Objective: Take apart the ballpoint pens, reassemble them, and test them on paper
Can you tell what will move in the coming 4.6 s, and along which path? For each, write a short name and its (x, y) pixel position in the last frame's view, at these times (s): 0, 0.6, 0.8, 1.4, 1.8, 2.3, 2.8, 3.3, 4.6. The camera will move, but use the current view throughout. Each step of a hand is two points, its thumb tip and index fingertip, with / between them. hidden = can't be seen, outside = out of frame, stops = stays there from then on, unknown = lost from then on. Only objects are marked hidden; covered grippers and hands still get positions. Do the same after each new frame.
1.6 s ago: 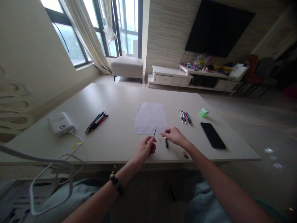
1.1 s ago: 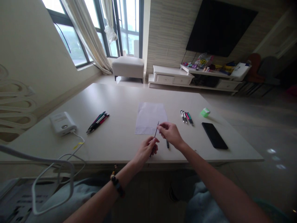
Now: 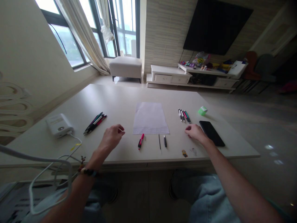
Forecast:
pink pen barrel: (141, 141) (141, 141) (143, 138) (137, 132) (141, 134) (152, 139) (152, 137) hidden hidden
thin ink refill: (160, 142) (160, 142) (160, 142) (160, 143) (160, 144) (162, 121) (157, 125) hidden (147, 125)
left hand: (125, 132)/(125, 132) (135, 134)/(132, 138) (147, 142)/(141, 145) (140, 137)/(140, 139) (144, 140)/(144, 139) (154, 140)/(154, 144) (155, 138)/(154, 142) (152, 134)/(153, 139) (147, 129)/(148, 136)
right hand: (187, 132)/(185, 132) (176, 130)/(176, 131) (165, 131)/(165, 133) (158, 141)/(160, 139) (158, 140)/(159, 137) (162, 121)/(162, 122) (158, 126)/(158, 126) (152, 133)/(152, 133) (158, 141)/(157, 139)

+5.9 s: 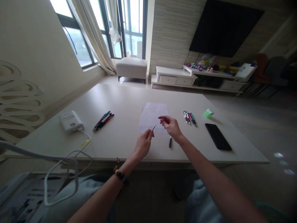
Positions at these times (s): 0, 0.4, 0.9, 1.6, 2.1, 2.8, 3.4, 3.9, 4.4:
black pen grip with silver tip: (170, 142) (170, 142) (170, 142) (166, 121) (159, 128) (156, 131) stops
left hand: (153, 131)/(153, 138) (154, 132)/(154, 139) (155, 131)/(155, 138) (155, 132)/(155, 138) (157, 134)/(157, 137) (155, 136)/(156, 134) stops
right hand: (160, 120)/(158, 118) (157, 123)/(158, 123) (154, 129)/(155, 128) (172, 114)/(170, 117) (163, 121)/(162, 123) (161, 126)/(161, 132) (160, 128)/(162, 136) stops

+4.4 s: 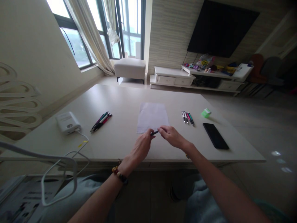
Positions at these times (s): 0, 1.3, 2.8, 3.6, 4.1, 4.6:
pink pen barrel: hidden (182, 112) (169, 115) (190, 112) (191, 114) (191, 114)
black pen grip with silver tip: (155, 132) (174, 126) (162, 123) hidden hidden (193, 119)
left hand: (154, 137)/(155, 134) (167, 145)/(163, 135) (167, 145)/(167, 136) (165, 142)/(166, 134) (117, 116)/(116, 119) unknown
right hand: (158, 129)/(162, 136) (181, 110)/(180, 116) (161, 124)/(161, 127) (190, 118)/(194, 112) (195, 120)/(195, 118) (198, 117)/(197, 116)

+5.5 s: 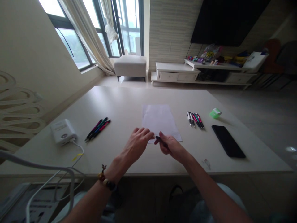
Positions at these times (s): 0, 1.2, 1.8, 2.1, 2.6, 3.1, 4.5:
black pen grip with silver tip: (161, 141) (153, 139) (154, 139) (157, 137) (161, 132) (165, 127) (166, 138)
thin ink refill: hidden hidden hidden hidden hidden (160, 135) (151, 131)
left hand: (152, 139)/(154, 139) (143, 141)/(149, 143) (144, 141)/(150, 143) (145, 141)/(150, 144) (151, 138)/(154, 141) (162, 138)/(163, 143) (154, 137)/(155, 141)
right hand: (160, 134)/(158, 144) (153, 139)/(153, 140) (154, 138)/(154, 137) (154, 137)/(155, 136) (157, 134)/(161, 127) (165, 128)/(167, 116) (164, 140)/(164, 131)

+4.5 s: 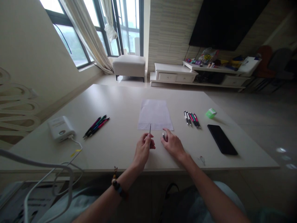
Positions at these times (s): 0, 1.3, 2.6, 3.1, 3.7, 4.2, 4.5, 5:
white pen barrel: (149, 139) (158, 141) (153, 139) (154, 136) (153, 135) (156, 137) stops
thin ink refill: (150, 129) (164, 130) (169, 141) (169, 141) (171, 125) (164, 129) (160, 133) (160, 133)
left hand: (153, 134)/(154, 138) (161, 140)/(161, 144) (127, 136)/(127, 137) (157, 137)/(152, 138) (155, 137)/(155, 137) (157, 140)/(157, 140) (158, 140)/(158, 139) (157, 138)/(159, 141)
right hand: (163, 137)/(162, 129) (165, 129)/(164, 131) (189, 133)/(190, 133) (170, 139)/(172, 142) (169, 131)/(169, 132) (163, 131)/(163, 132) (162, 130)/(162, 131) (162, 133)/(160, 132)

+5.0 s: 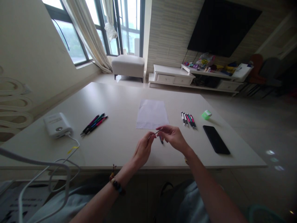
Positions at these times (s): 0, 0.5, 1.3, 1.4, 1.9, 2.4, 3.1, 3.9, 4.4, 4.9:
black pen grip with silver tip: (161, 140) (161, 140) (161, 140) (161, 140) (161, 140) (161, 140) (163, 126) (158, 129) (153, 136) (154, 136)
thin ink refill: (158, 131) (151, 125) (155, 134) (156, 134) (155, 134) (154, 134) (152, 133) (152, 133) hidden hidden
left hand: (154, 136)/(157, 139) (150, 131)/(153, 132) (151, 138)/(152, 142) (151, 138)/(152, 142) (150, 138)/(152, 142) (150, 139)/(151, 142) (148, 138)/(150, 142) (148, 138)/(151, 141) (151, 140)/(151, 140) (151, 139)/(151, 140)
right hand: (159, 132)/(157, 130) (163, 137)/(162, 133) (163, 130)/(162, 128) (163, 130)/(162, 127) (163, 130)/(162, 126) (156, 137)/(157, 134) (166, 122)/(165, 125) (161, 126)/(160, 129) (155, 135)/(156, 138) (158, 132)/(161, 142)

